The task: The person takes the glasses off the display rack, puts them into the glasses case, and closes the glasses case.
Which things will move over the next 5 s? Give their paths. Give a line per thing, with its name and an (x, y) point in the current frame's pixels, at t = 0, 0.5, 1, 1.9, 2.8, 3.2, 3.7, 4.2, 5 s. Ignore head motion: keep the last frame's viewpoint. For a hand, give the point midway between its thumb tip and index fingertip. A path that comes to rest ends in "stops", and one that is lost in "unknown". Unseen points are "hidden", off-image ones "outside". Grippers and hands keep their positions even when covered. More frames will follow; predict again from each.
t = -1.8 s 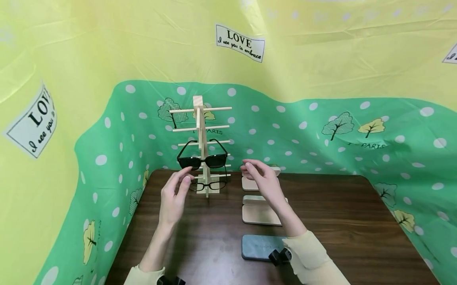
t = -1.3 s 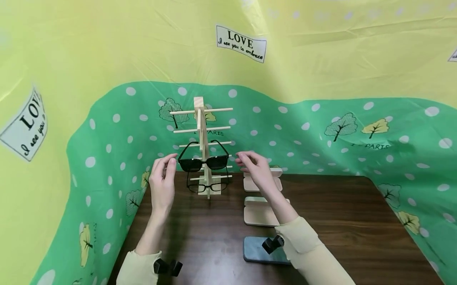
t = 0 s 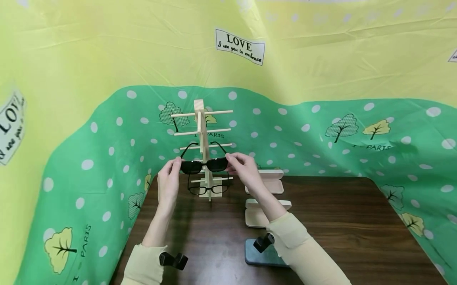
black sunglasses: (204, 165) (206, 166) (210, 174) (230, 185) (250, 196) (257, 203) (260, 209) stops
left hand: (188, 159) (189, 161) (192, 171) (213, 181) (235, 187) (243, 197) (245, 202) stops
right hand: (231, 158) (234, 157) (239, 164) (259, 176) (279, 189) (286, 198) (291, 204) stops

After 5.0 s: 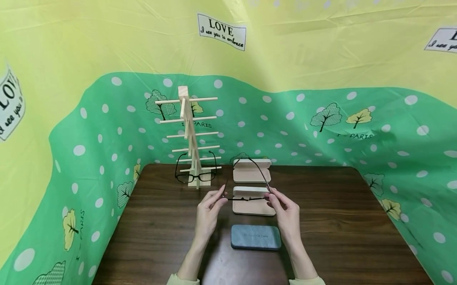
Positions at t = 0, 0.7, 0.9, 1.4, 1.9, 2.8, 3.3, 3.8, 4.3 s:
left hand: (232, 193) (233, 193) (233, 194) (235, 197) (237, 198) stops

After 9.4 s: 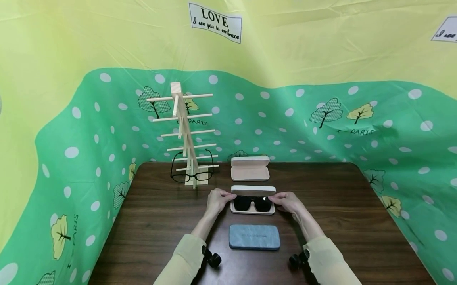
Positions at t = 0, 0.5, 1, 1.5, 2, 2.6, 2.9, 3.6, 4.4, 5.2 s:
right hand: (276, 201) (275, 200) (277, 200) (278, 202) (279, 202) (278, 201) (278, 201) (279, 201) (282, 191) (278, 190)

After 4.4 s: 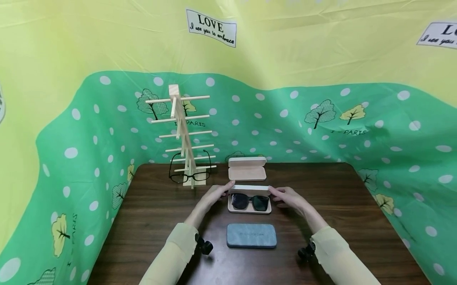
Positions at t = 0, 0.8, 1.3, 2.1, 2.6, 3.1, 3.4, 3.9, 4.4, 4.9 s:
left hand: (238, 191) (239, 191) (238, 193) (241, 197) stops
right hand: (278, 190) (274, 190) (273, 191) (271, 195) (271, 196) stops

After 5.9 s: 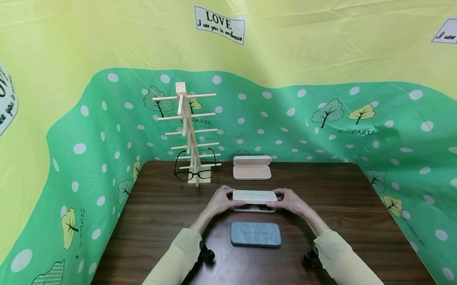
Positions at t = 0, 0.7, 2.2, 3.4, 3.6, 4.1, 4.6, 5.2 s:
left hand: (246, 197) (247, 202) (247, 200) (199, 193) (192, 190) (179, 178) (182, 175) (182, 174)
right hand: (276, 200) (276, 203) (273, 201) (235, 173) (232, 172) (226, 170) (223, 170) (221, 170)

